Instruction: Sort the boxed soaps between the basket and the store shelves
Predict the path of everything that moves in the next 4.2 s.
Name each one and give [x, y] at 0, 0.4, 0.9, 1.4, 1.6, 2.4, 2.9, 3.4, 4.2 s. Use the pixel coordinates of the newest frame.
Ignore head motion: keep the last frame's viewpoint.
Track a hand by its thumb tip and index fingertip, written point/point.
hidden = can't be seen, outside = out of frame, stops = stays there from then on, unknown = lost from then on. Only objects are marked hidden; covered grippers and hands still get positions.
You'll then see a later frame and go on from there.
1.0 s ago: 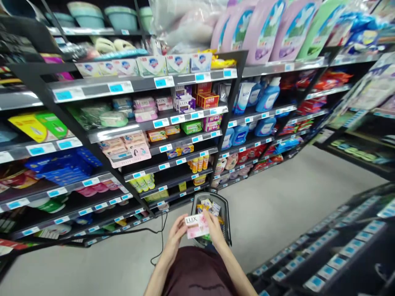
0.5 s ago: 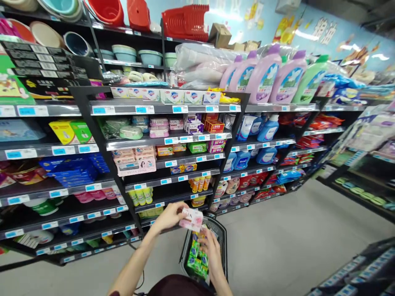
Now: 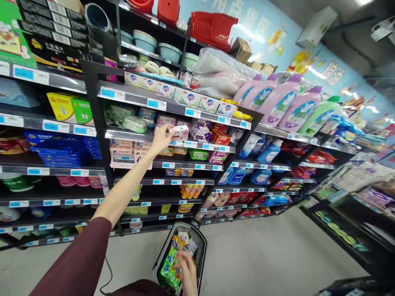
pink and white LUX soap box: [179, 132] [187, 128] [186, 128] [188, 128] [187, 128] [189, 133] hidden hidden hidden
left hand: [173, 135]/[175, 129] [181, 127]/[185, 122] [181, 128]/[184, 126] [183, 127]/[185, 126] [183, 127]/[185, 127] [193, 186]/[197, 183] [153, 272]/[154, 272] [147, 278]/[148, 277] [174, 278]/[175, 279]
right hand: [180, 254]/[178, 254] [178, 253]/[176, 256] [179, 254]/[176, 260] [175, 257]/[173, 263] [174, 258]/[172, 263] [170, 261]/[168, 260] [173, 272]/[172, 268] [183, 277]/[183, 277] [187, 293]/[185, 295]

